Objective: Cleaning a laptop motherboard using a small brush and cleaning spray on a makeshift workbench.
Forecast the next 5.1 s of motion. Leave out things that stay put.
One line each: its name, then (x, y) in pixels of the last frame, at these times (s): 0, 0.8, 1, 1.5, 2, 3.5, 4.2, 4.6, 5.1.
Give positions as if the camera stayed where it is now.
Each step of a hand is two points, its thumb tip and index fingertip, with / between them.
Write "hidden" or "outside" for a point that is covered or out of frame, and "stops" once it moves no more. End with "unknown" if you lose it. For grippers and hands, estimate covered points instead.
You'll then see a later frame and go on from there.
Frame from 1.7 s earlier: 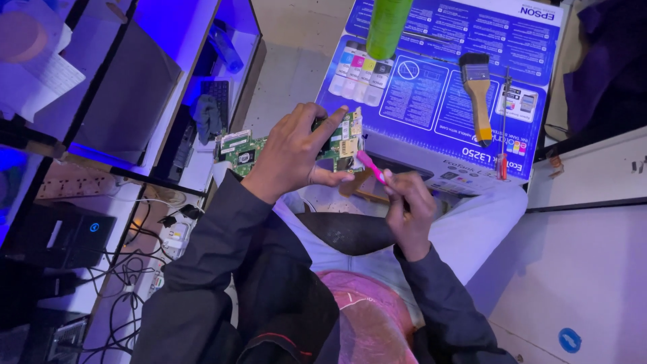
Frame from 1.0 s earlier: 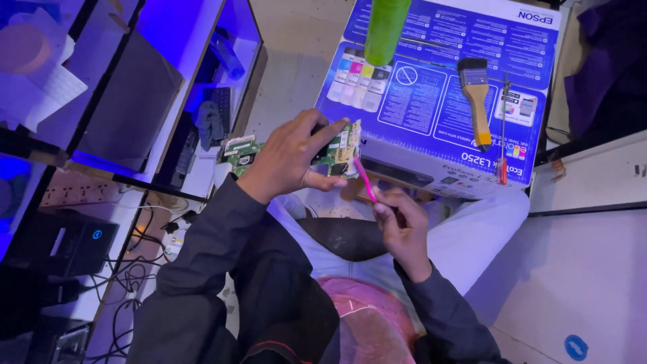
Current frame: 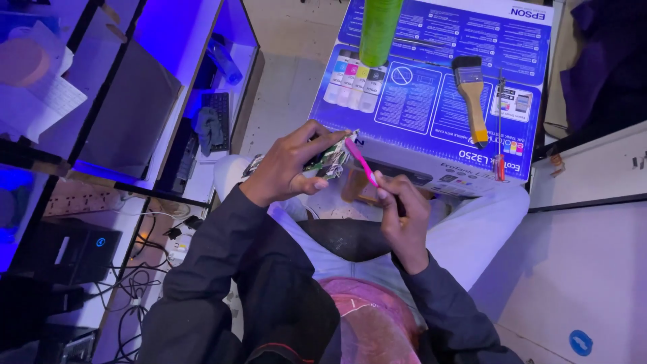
green laptop motherboard: (315, 162) (319, 169) (320, 168) (316, 172) (324, 173) (331, 194) (337, 198) (325, 169) (263, 130)
pink toothbrush: (369, 172) (372, 175) (374, 174) (371, 179) (378, 181) (360, 174) (373, 162) (386, 167) (388, 170)
left hand: (326, 193)/(345, 135) (323, 203)/(344, 144) (322, 205)/(343, 144) (321, 208)/(345, 146) (316, 216)/(348, 146) (299, 140)/(362, 169) (306, 154)/(364, 175) (348, 203)/(340, 140) (353, 193)/(349, 125)
right hand: (379, 187)/(373, 178) (387, 185)/(380, 183) (387, 186)/(380, 182) (387, 196)/(379, 186) (400, 193)/(391, 181) (391, 170)/(376, 170) (386, 170)/(375, 168) (396, 175)/(391, 168) (412, 183)/(394, 179)

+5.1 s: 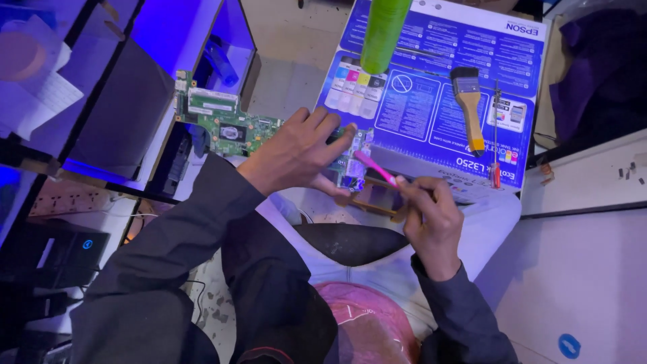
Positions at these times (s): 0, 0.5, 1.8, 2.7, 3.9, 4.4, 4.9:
green laptop motherboard: (265, 133) (270, 128) (293, 130) (254, 153) (251, 198) (229, 199) (230, 194)
pink toothbrush: (387, 177) (387, 178) (418, 167) (392, 166) (351, 176) (355, 188) (358, 202)
left hand: (352, 199)/(350, 131) (344, 198)/(352, 139) (366, 208)/(376, 145) (339, 214)/(336, 152) (330, 222)/(303, 176) (323, 216)/(298, 161) (326, 213)/(300, 158)
right hand: (410, 190)/(393, 186) (414, 188)/(396, 187) (449, 171)/(431, 170) (428, 181)/(404, 164) (383, 202)/(358, 174) (383, 184)/(360, 187) (386, 188)/(368, 196)

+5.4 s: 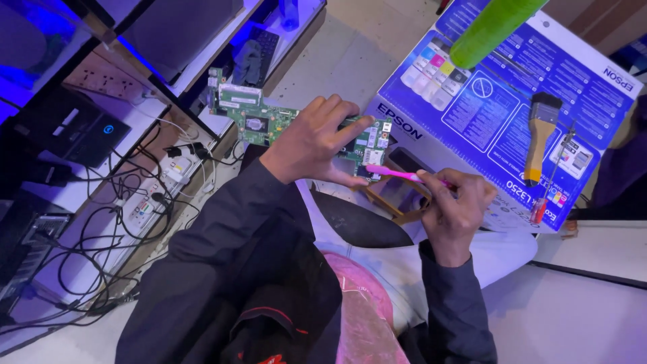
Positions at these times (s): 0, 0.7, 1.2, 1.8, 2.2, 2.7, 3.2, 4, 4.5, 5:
green laptop motherboard: (287, 125) (283, 127) (297, 128) (341, 139) (351, 136) (341, 121) (327, 128) (318, 129) (319, 134) (317, 137)
pink toothbrush: (409, 176) (421, 191) (444, 183) (409, 195) (410, 198) (408, 192) (407, 191) (407, 179) (411, 172) (419, 190)
left hand: (372, 184)/(372, 120) (371, 181)/(368, 114) (377, 185)/(377, 117) (371, 195)/(382, 124) (386, 186)/(389, 114) (397, 164)/(390, 100) (396, 176)/(398, 113) (393, 178)/(398, 119) (392, 188)/(402, 131) (387, 196)/(399, 140)
right hand: (440, 174)/(419, 173) (455, 195)/(432, 190) (460, 190)/(451, 185) (426, 197)/(419, 191) (418, 201)/(414, 195) (410, 204)/(408, 198) (408, 208)/(409, 207) (405, 195)/(404, 193) (418, 193)/(415, 189) (432, 205)/(424, 196)

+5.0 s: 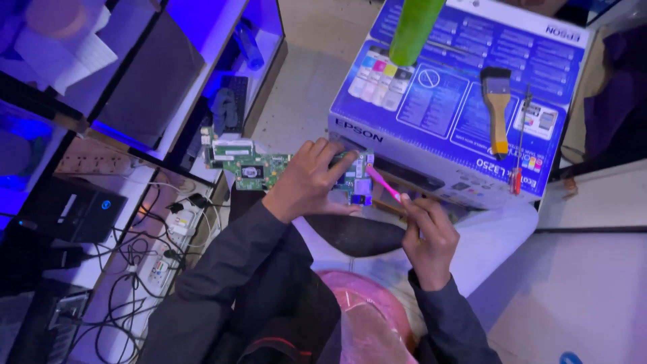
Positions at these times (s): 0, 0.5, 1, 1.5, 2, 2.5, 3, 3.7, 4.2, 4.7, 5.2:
green laptop motherboard: (281, 170) (293, 172) (303, 171) (334, 182) (357, 195) (348, 194) (324, 195) (331, 193) stops
pink toothbrush: (393, 193) (405, 193) (408, 185) (437, 179) (420, 177) (406, 179) (386, 183) (391, 174) (382, 190) (385, 193) (381, 199)
left hand: (363, 207)/(357, 153) (365, 221)/(367, 165) (369, 224)/(375, 171) (365, 228)/(373, 169) (353, 238)/(367, 169) (352, 233)/(360, 165) (349, 235)/(343, 165) (340, 243)/(343, 166) (340, 244)/(350, 170) (345, 237)/(351, 168) (348, 228)/(351, 165)
right hand: (410, 204)/(398, 198) (439, 197)/(419, 193) (442, 189)/(423, 186) (459, 188)/(446, 182) (437, 189)/(428, 180) (436, 196)/(418, 178) (417, 201)/(398, 182) (411, 186)/(400, 177) (417, 200)/(394, 192) (419, 202)/(395, 195) (406, 213)/(391, 204)

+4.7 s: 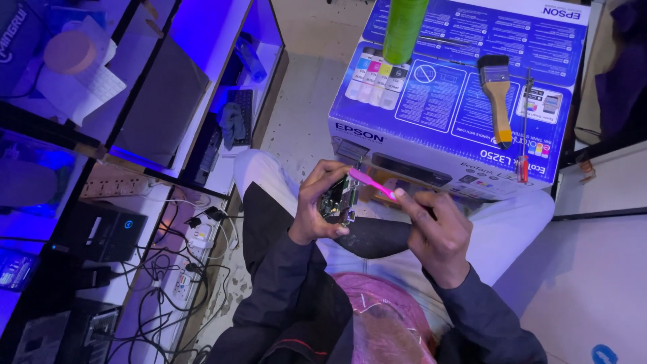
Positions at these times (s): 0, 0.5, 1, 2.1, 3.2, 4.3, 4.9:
green laptop motherboard: (340, 198) (338, 195) (336, 193) (342, 209) (344, 210) (346, 192) (355, 198)
pink toothbrush: (385, 191) (383, 198) (388, 178) (364, 153) (343, 151) (353, 177) (369, 167)
left hand: (349, 237)/(352, 169) (352, 228)/(351, 166) (344, 233)/(347, 169) (297, 167)/(337, 154) (304, 155)/(359, 161) (307, 163)/(365, 154) (306, 165)/(345, 157)
right hand: (420, 198)/(395, 193) (409, 210)/(392, 202) (412, 188)/(400, 181) (395, 160)/(375, 155) (380, 160)/(361, 153) (369, 192)/(363, 183) (385, 182)/(374, 177)

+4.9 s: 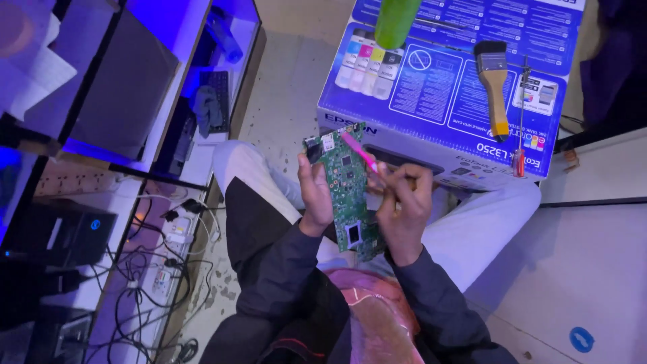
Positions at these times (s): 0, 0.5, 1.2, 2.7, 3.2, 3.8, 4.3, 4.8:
green laptop motherboard: (349, 190) (339, 189) (339, 187) (339, 180) (321, 179) (327, 191) (337, 200) (349, 197)
pink toothbrush: (368, 160) (398, 150) (352, 153) (397, 177) (441, 164) (441, 175) (388, 238) (418, 255)
left hand: (298, 155)/(339, 146) (267, 139)/(307, 131) (287, 151)/(328, 142) (329, 221)/(349, 156) (281, 198)/(346, 169) (279, 167)/(349, 165) (320, 180)/(373, 178) (330, 198)/(368, 195)
right hand: (385, 176)/(374, 171) (405, 171)/(404, 158) (374, 169)/(359, 167) (429, 176)/(408, 177) (454, 173)/(445, 162) (416, 185)/(422, 167) (361, 177)/(360, 168) (385, 177)/(383, 175)

